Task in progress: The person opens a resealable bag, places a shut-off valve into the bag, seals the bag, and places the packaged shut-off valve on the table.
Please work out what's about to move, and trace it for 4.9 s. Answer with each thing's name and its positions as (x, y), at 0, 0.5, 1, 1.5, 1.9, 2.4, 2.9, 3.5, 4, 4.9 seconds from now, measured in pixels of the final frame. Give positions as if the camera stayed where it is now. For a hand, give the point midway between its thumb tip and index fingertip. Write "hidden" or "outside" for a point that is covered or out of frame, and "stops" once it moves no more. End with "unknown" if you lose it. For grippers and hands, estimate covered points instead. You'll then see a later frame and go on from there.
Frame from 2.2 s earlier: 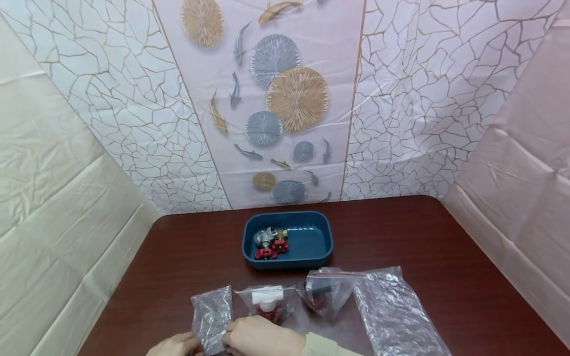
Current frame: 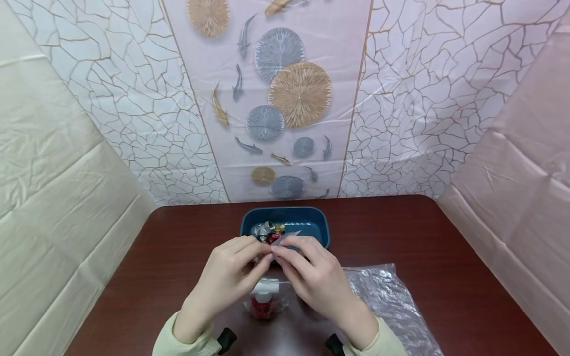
small clear resealable bag: (278, 246) (281, 251) (278, 258) (280, 253) (278, 251) (260, 256) (254, 253) (242, 246) (238, 248) (241, 261)
left hand: (278, 254) (281, 261) (279, 258) (280, 262) (276, 257) (253, 243) (248, 247) (233, 240) (228, 240) (233, 251)
right hand: (280, 254) (285, 259) (285, 261) (284, 263) (279, 269) (272, 287) (269, 282) (308, 221) (281, 194) (266, 238)

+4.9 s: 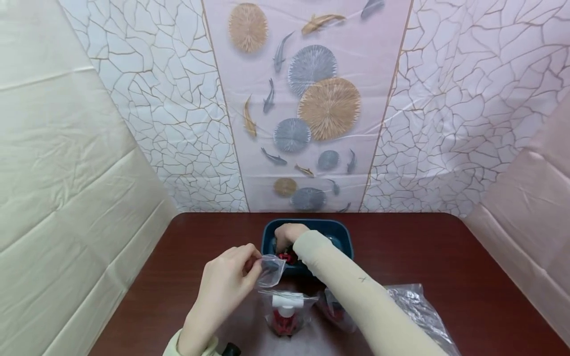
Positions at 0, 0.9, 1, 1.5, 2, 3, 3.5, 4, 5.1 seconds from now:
small clear resealable bag: (270, 271) (273, 270) (274, 270) (277, 272) (277, 274) (285, 270) (286, 269) (282, 270) (282, 273)
silver shut-off valve with red handwheel: (284, 252) (284, 253) (284, 254) (281, 248) (284, 248) (310, 219) (314, 222) (329, 230) (348, 244)
left hand: (262, 260) (267, 258) (268, 259) (272, 259) (272, 261) (284, 256) (284, 255) (279, 256) (280, 259)
right hand: (288, 249) (281, 242) (280, 241) (287, 251) (291, 253) (317, 219) (315, 223) (328, 227) (317, 234)

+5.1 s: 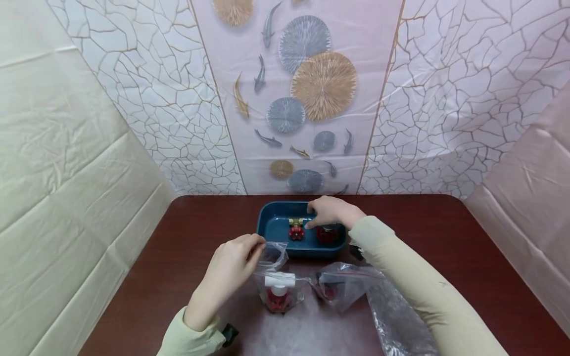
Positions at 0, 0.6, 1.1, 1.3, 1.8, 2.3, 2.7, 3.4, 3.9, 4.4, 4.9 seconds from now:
brass shut-off valve with red handle: (297, 228) (292, 227) (293, 228) (294, 231) (294, 233) (293, 235) (295, 208) (298, 214) (284, 227) (281, 245) (279, 253)
left hand: (271, 244) (266, 245) (269, 246) (269, 246) (273, 248) (272, 249) (270, 248) (273, 246) (271, 235) (271, 229) (278, 232)
right hand: (312, 219) (299, 225) (298, 230) (297, 229) (300, 236) (296, 239) (296, 211) (300, 215) (290, 231) (288, 247) (285, 254)

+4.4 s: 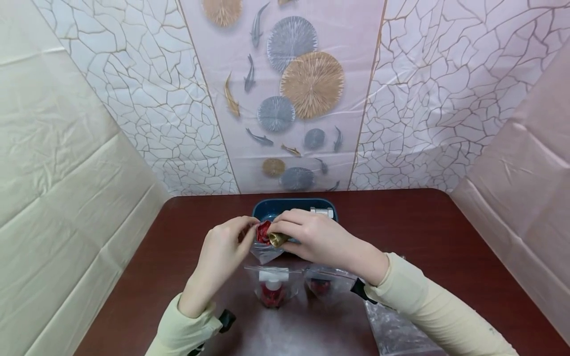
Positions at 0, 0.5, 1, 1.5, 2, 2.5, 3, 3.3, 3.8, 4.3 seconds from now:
small clear resealable bag: (266, 249) (268, 246) (272, 250) (274, 249) (279, 251) (279, 251) (299, 292) (302, 308) (312, 318) (311, 319)
brass shut-off valve with red handle: (271, 235) (269, 244) (271, 256) (273, 254) (278, 253) (278, 254) (298, 299) (302, 311) (312, 321) (313, 323)
left hand: (264, 224) (270, 227) (280, 234) (284, 232) (284, 231) (281, 227) (295, 260) (300, 284) (308, 300) (299, 317)
right hand: (279, 241) (277, 248) (277, 257) (280, 254) (287, 247) (305, 252) (322, 271) (323, 291) (329, 303) (335, 307)

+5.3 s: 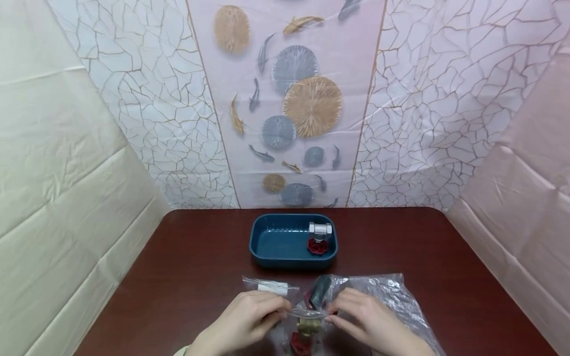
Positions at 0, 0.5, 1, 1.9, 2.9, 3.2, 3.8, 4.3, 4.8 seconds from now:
small clear resealable bag: (305, 332) (306, 335) (305, 335) (299, 338) (296, 333) (294, 325) (292, 321) (293, 315) (297, 315)
brass shut-off valve with red handle: (305, 334) (306, 336) (306, 336) (302, 343) (297, 336) (294, 327) (292, 324) (293, 317) (297, 315)
left hand: (295, 312) (297, 312) (297, 318) (298, 318) (298, 307) (299, 301) (294, 300) (298, 293) (296, 293)
right hand: (331, 316) (332, 321) (323, 317) (299, 319) (302, 307) (303, 300) (298, 299) (303, 295) (314, 299)

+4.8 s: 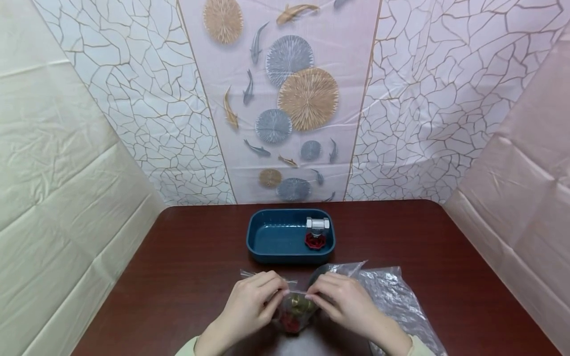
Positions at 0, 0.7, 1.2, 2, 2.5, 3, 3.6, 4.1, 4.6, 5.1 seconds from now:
small clear resealable bag: (295, 312) (296, 319) (295, 319) (301, 324) (303, 325) (300, 322) (295, 322) (295, 322) (295, 325) (263, 324)
brass shut-off valve with red handle: (295, 312) (296, 320) (295, 320) (297, 332) (297, 334) (296, 329) (294, 324) (295, 324) (295, 327) (261, 324)
left hand: (294, 290) (290, 300) (283, 300) (306, 305) (308, 302) (301, 305) (282, 307) (277, 306) (293, 319) (254, 306)
right hand: (312, 295) (311, 301) (323, 303) (310, 307) (312, 306) (315, 305) (321, 304) (321, 306) (310, 313) (325, 306)

